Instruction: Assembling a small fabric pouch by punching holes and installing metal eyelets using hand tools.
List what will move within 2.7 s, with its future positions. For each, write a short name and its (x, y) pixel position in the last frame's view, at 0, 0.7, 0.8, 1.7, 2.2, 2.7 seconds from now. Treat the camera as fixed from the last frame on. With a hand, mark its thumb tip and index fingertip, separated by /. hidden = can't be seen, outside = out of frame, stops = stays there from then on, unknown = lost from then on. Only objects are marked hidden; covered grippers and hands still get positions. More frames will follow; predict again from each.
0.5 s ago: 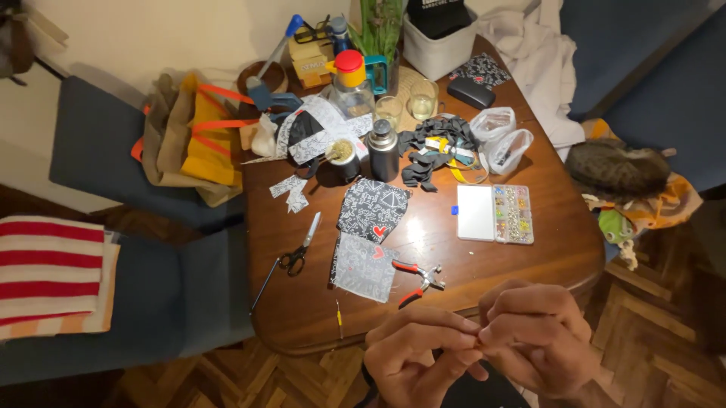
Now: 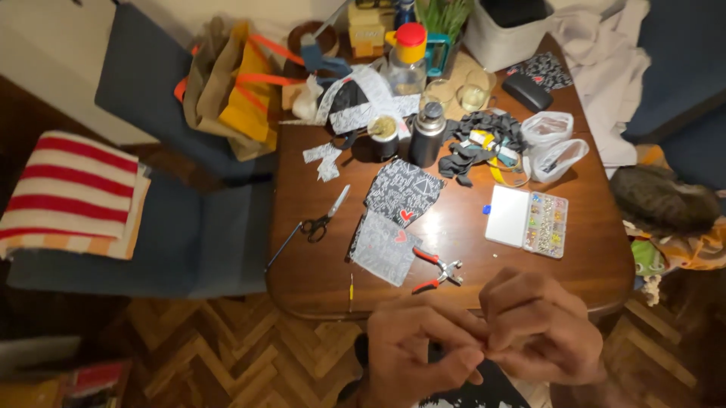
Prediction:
thin sewing needle with thread: (485, 343) (457, 332) (457, 338) (432, 335) (455, 314) (509, 286)
left hand: (481, 345)/(475, 346) (457, 353)/(446, 347) (459, 362)/(445, 355) (430, 344)/(418, 353) (451, 319)/(441, 333) (489, 282)/(489, 292)
right hand: (488, 351)/(497, 335) (462, 353)/(534, 355) (460, 355)/(540, 361) (440, 348)/(486, 352) (457, 328)/(470, 339) (554, 265)/(570, 259)

